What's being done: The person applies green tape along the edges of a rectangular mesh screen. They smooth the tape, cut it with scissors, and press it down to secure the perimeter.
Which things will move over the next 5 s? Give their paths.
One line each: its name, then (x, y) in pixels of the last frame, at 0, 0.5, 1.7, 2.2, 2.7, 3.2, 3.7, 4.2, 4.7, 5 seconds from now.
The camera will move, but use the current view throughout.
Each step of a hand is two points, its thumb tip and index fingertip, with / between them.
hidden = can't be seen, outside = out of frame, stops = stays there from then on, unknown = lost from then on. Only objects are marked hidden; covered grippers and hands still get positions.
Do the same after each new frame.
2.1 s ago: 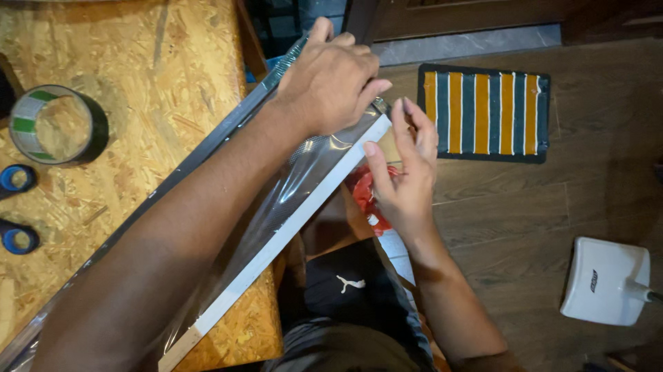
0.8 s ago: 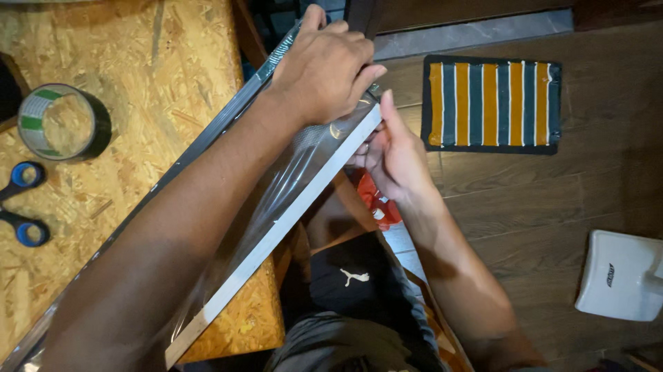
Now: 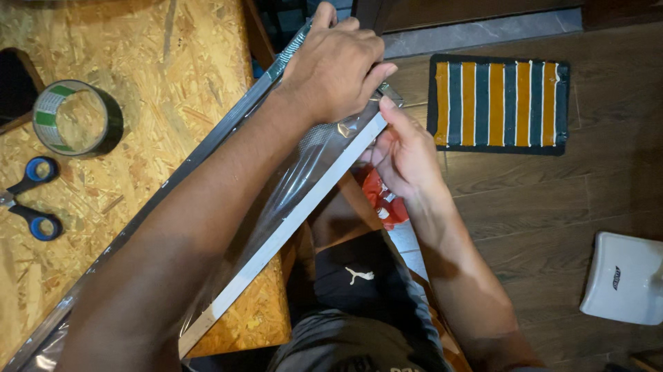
long framed mesh screen with clear plastic film: (252, 225) (251, 226) (261, 216) (261, 215) (261, 216) (262, 213) (259, 216) (257, 217) stops
right hand: (387, 92)/(354, 97) (376, 97)/(356, 107) (394, 123)/(391, 110) (394, 124)/(387, 109) (399, 123)/(396, 111) (394, 127)/(392, 106) (397, 127)/(397, 112) (392, 135)/(400, 114) (386, 130)/(390, 106) (384, 127)/(390, 118)

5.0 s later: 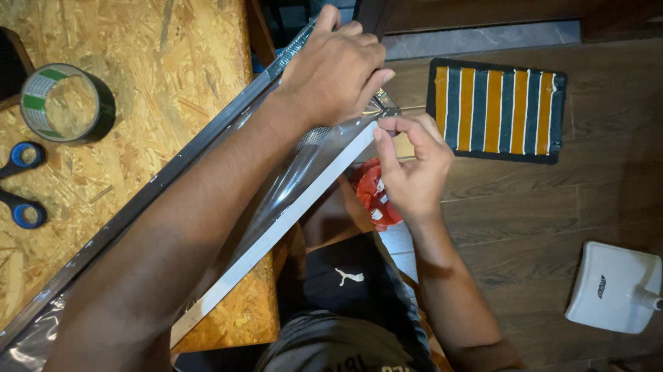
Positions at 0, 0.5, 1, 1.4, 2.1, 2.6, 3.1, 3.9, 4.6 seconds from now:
long framed mesh screen with clear plastic film: (243, 217) (243, 219) (244, 220) (243, 222) (240, 224) (191, 199) (176, 223) (169, 221) (164, 225)
left hand: (390, 75)/(370, 70) (389, 73)/(371, 69) (388, 74)/(369, 71) (392, 70)/(372, 68) (391, 71)/(371, 67) (371, 154)/(391, 107) (357, 152)/(355, 131) (348, 145)/(366, 120) (337, 163)/(350, 145)
right hand: (380, 130)/(386, 121) (379, 131)/(390, 118) (367, 152)/(369, 128) (384, 146)/(383, 123) (370, 138)/(400, 94) (375, 90)/(365, 113) (368, 90)/(364, 119) (366, 86)/(355, 111) (365, 84)/(357, 109)

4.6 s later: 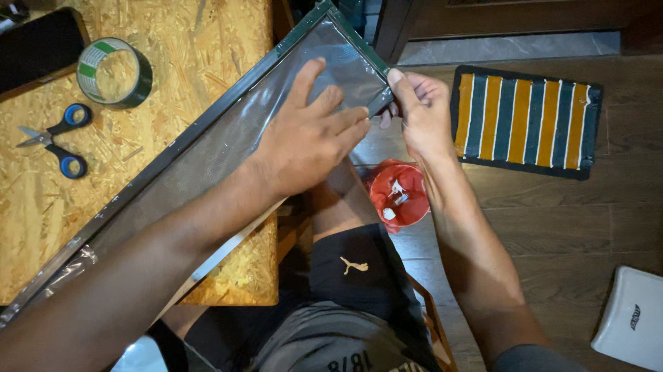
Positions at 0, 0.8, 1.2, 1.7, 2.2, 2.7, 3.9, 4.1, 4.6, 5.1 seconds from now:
long framed mesh screen with clear plastic film: (192, 181) (185, 181) (185, 185) (184, 194) (180, 203) (177, 201) (162, 229) (166, 223) (156, 232) (156, 237)
left hand: (355, 138)/(368, 121) (355, 143)/(367, 112) (379, 113)/(368, 48) (362, 100)/(321, 11) (349, 118)/(349, 82) (350, 172)/(358, 123) (330, 192)/(334, 145) (347, 183)/(329, 109) (325, 212)/(330, 144) (302, 231)/(305, 165)
right hand: (388, 63)/(378, 88) (394, 55)/(381, 79) (398, 49)/(388, 78) (383, 46)/(373, 75) (385, 50)/(371, 75) (385, 53)/(374, 81) (383, 46)/(373, 76) (378, 46)/(371, 77) (380, 47)/(370, 76) (386, 49)/(376, 76)

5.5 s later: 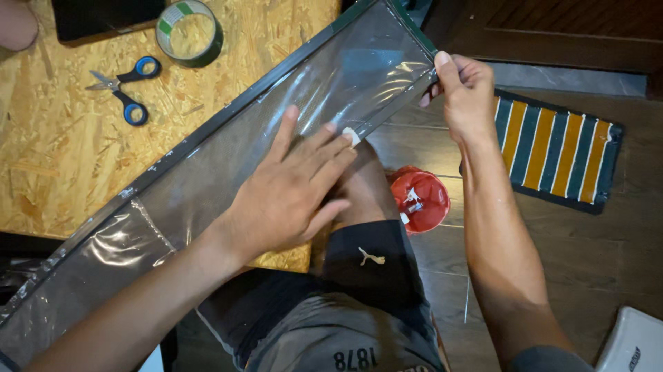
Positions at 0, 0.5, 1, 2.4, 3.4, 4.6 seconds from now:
long framed mesh screen with clear plastic film: (197, 196) (199, 189) (199, 203) (188, 213) (187, 202) (189, 210)
left hand: (344, 205)/(350, 149) (357, 202)/(365, 138) (335, 227)/(339, 165) (314, 249)/(313, 182) (323, 203)/(332, 153) (291, 195)/(296, 184)
right hand: (435, 44)/(423, 71) (437, 47)/(423, 75) (435, 52)/(425, 81) (447, 43)/(435, 73) (352, 129)/(355, 146) (364, 132)/(380, 142)

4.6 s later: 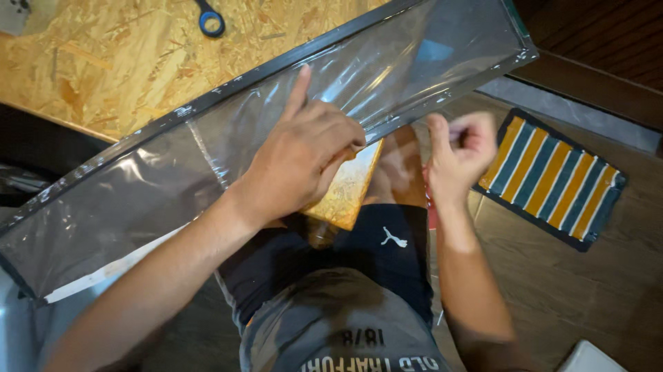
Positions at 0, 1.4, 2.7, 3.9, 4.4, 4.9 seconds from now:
long framed mesh screen with clear plastic film: (243, 139) (236, 146) (235, 143) (243, 124) (228, 128) (239, 129)
left hand: (350, 151)/(361, 140) (343, 165)/(350, 133) (343, 162)/(346, 137) (305, 174)/(341, 159) (292, 194)/(308, 175) (347, 210)/(359, 145)
right hand: (432, 107)/(442, 122) (384, 146)/(377, 134) (419, 147)/(419, 142) (445, 73)/(449, 101) (443, 68)/(446, 95) (452, 56)/(454, 85)

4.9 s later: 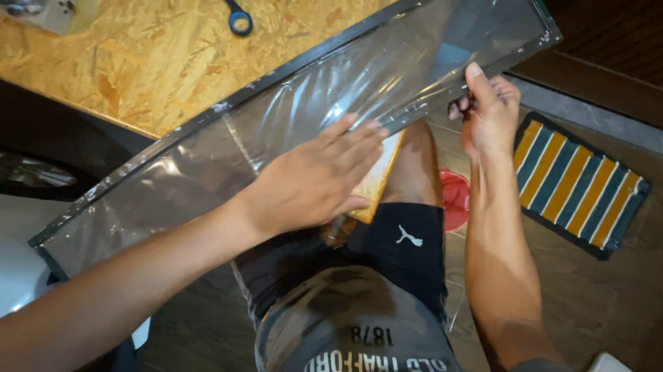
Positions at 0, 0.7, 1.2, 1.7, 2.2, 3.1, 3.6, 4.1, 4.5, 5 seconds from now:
long framed mesh screen with clear plastic film: (264, 124) (268, 127) (273, 129) (271, 128) (272, 133) (290, 129) (286, 135) (312, 140) (327, 157) (293, 108)
left hand: (367, 205)/(382, 141) (315, 223)/(329, 173) (317, 202)/(313, 173) (338, 220)/(357, 159) (300, 229)/(309, 177) (316, 207)/(317, 149) (282, 239)/(298, 198) (305, 262)/(304, 227) (265, 275)/(280, 258) (207, 185)/(241, 178)
right hand: (475, 54)/(476, 84) (474, 66)/(467, 82) (474, 69)/(470, 89) (477, 62)/(477, 88) (484, 65)/(489, 92) (486, 55)/(486, 85) (492, 63)/(495, 90) (501, 69)/(491, 73) (512, 82)/(506, 81) (519, 94)/(530, 113)

